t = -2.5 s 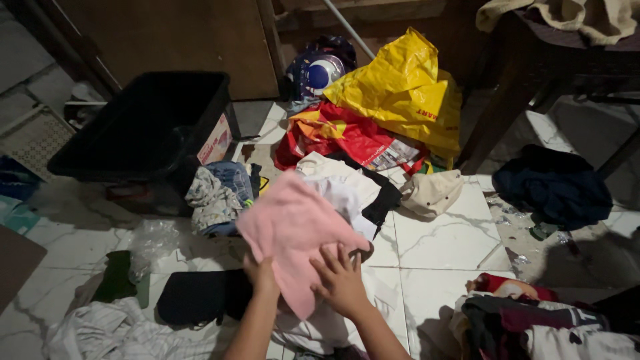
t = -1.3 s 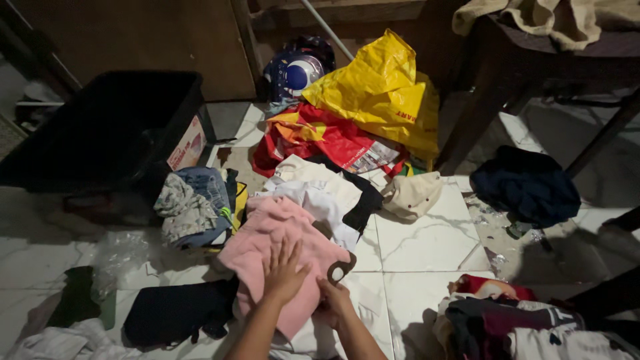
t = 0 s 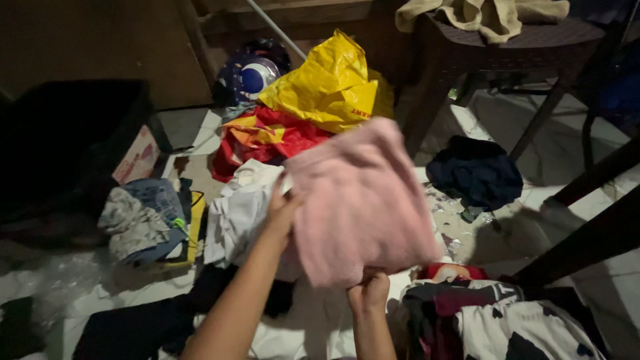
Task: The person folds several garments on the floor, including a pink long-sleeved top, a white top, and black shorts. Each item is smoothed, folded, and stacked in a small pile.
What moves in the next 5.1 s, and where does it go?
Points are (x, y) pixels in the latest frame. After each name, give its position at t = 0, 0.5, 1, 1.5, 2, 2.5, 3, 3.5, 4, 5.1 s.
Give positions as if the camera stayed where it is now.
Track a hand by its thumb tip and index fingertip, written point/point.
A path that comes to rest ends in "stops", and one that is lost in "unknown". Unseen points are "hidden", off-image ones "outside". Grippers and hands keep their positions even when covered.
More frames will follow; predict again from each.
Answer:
pink fleece top: (358, 205) (380, 236) stops
plain white folded top: (238, 222) (238, 222) (238, 222) (250, 217) (236, 196) (236, 139) (268, 190) (248, 219) stops
black fuzzy shorts: (235, 288) (235, 288) (235, 288) (235, 288) (235, 288) (235, 288) (235, 288) (232, 280) (249, 280) (170, 212)
left hand: (306, 194)/(288, 170) (313, 226)/(312, 215) (261, 262)/(256, 248) (294, 252)/(285, 216) (217, 210)/(215, 201) (248, 151)/(250, 146) (292, 217)/(286, 193) (271, 295)/(267, 265) (243, 279)/(250, 258) (280, 329)/(251, 291)
right hand: (369, 263)/(366, 253) (370, 264)/(369, 264) (337, 261)/(334, 262) (345, 258)/(338, 261) (340, 257)/(337, 260) (342, 258)/(341, 256) (339, 256)/(336, 257) (330, 262)/(326, 263) (292, 269)/(282, 263) (280, 188)/(279, 181)

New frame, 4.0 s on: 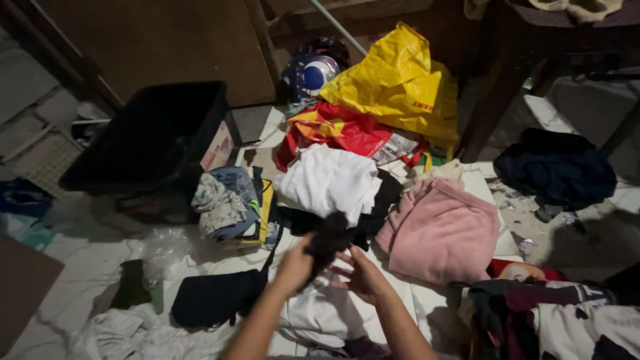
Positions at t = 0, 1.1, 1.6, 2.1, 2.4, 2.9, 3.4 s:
black fuzzy shorts: (328, 243) (278, 174) (302, 166) (291, 163) (290, 171) stops
white long-sleeved top with black stripes: (330, 308) (330, 308) (330, 308) (330, 308) (330, 308) (318, 286) (285, 243)
left hand: (308, 257)/(315, 239) (340, 308)/(313, 272) (340, 295)/(317, 269) (343, 309)/(313, 277) (339, 311)/(314, 278) (302, 288)/(281, 280) (259, 167)/(275, 162)
right hand: (354, 251)/(343, 246) (346, 173)/(345, 167) (364, 160)/(366, 154) (328, 210)/(325, 189) (327, 228)/(326, 206) (345, 281)/(352, 261) (306, 279)/(330, 245)

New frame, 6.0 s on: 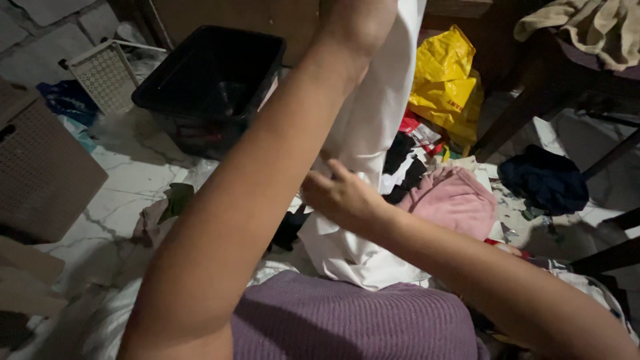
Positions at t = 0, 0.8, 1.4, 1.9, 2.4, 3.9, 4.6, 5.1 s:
white long-sleeved top with black stripes: (372, 145) (363, 171) (363, 140) (347, 125) (365, 150) (361, 157) (358, 162) (351, 165)
left hand: (393, 1)/outside (363, 163)/(349, 123) (281, 108)/(275, 121) outside (269, 58)/(291, 62) (265, 36)/(277, 28) (246, 48)/(260, 37) (270, 79)/(276, 49)
right hand: (322, 199)/(313, 190) (392, 70)/(388, 58) (449, 22)/(441, 3) outside outside (482, 52)/(485, 36) (466, 54)/(462, 51) (437, 94)/(428, 57)

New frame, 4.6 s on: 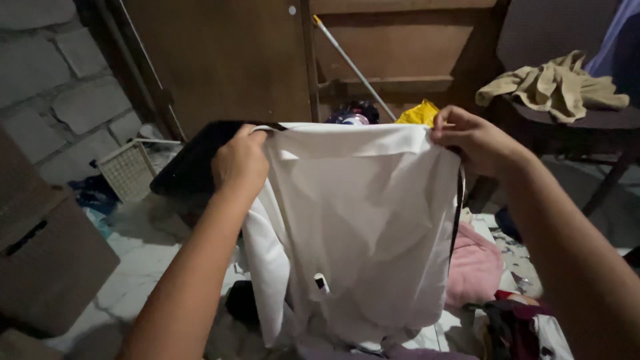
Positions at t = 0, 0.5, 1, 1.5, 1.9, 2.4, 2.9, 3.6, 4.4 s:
white long-sleeved top with black stripes: (355, 230) (349, 233) (348, 247) (353, 249) (360, 247) (381, 190) (386, 178) (439, 187) (378, 180)
left hand: (257, 145)/(268, 136) (276, 166)/(280, 143) (309, 162)/(308, 151) (358, 173)/(370, 136) (352, 174)/(352, 150) (360, 227)/(362, 220) (360, 267)/(340, 264) (279, 256)/(276, 249) (175, 228)/(165, 216)
right hand: (434, 136)/(430, 133) (415, 168)/(404, 140) (391, 173)/(384, 149) (367, 162)/(366, 131) (364, 155)/(363, 143) (395, 67)/(404, 41) (410, 47)/(428, 16) (534, 44)/(559, 29) (464, 50)/(467, 45)

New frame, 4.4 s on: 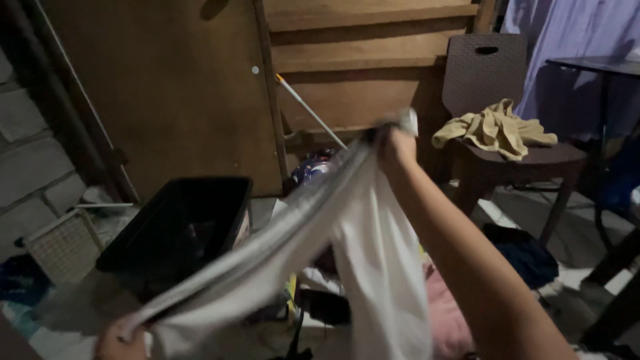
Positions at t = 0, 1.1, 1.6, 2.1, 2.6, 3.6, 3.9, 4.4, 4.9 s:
white long-sleeved top with black stripes: (345, 230) (330, 281) (350, 283) (365, 288) (364, 277) (330, 305) (328, 304) (329, 308) (328, 325)
left hand: (125, 310)/(113, 296) (181, 284)/(181, 278) (262, 208)/(261, 206) (352, 279)/(335, 266) (402, 319)/(391, 285) outside outside outside outside
right hand: (405, 107)/(407, 104) (422, 304)/(421, 301) (424, 309)/(424, 304) (421, 324)/(421, 317) (432, 313)/(438, 305) (373, 342)/(371, 325) (373, 347)/(370, 327) outside/(366, 345) outside

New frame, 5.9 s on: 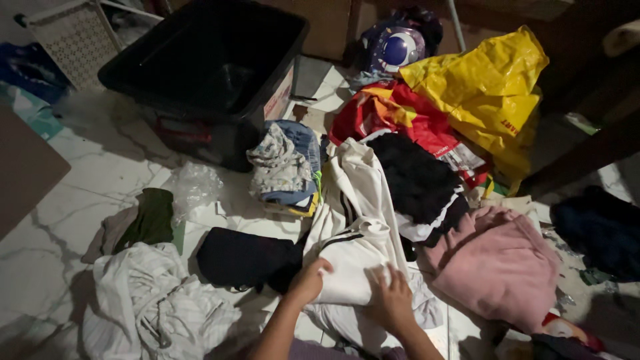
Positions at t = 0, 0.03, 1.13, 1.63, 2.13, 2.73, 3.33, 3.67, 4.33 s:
white long-sleeved top with black stripes: (354, 230) (355, 230) (351, 291) (350, 282) (354, 273) (355, 290) (353, 258) (353, 261) (370, 248)
left hand: (319, 274)/(327, 266) (320, 274)/(330, 269) (312, 317)/(314, 296) (320, 291)/(294, 260) (313, 270)/(288, 251) (304, 321)/(318, 287) (327, 274)/(310, 245) (320, 265)/(296, 265) (323, 246)/(332, 242)
right hand: (366, 309)/(373, 265) (366, 310)/(368, 267) (379, 340)/(369, 322) (393, 304)/(395, 289) (401, 300)/(403, 265) (412, 334)/(399, 316) (375, 280)/(383, 252) (385, 267)/(403, 258) (409, 272)/(407, 252)

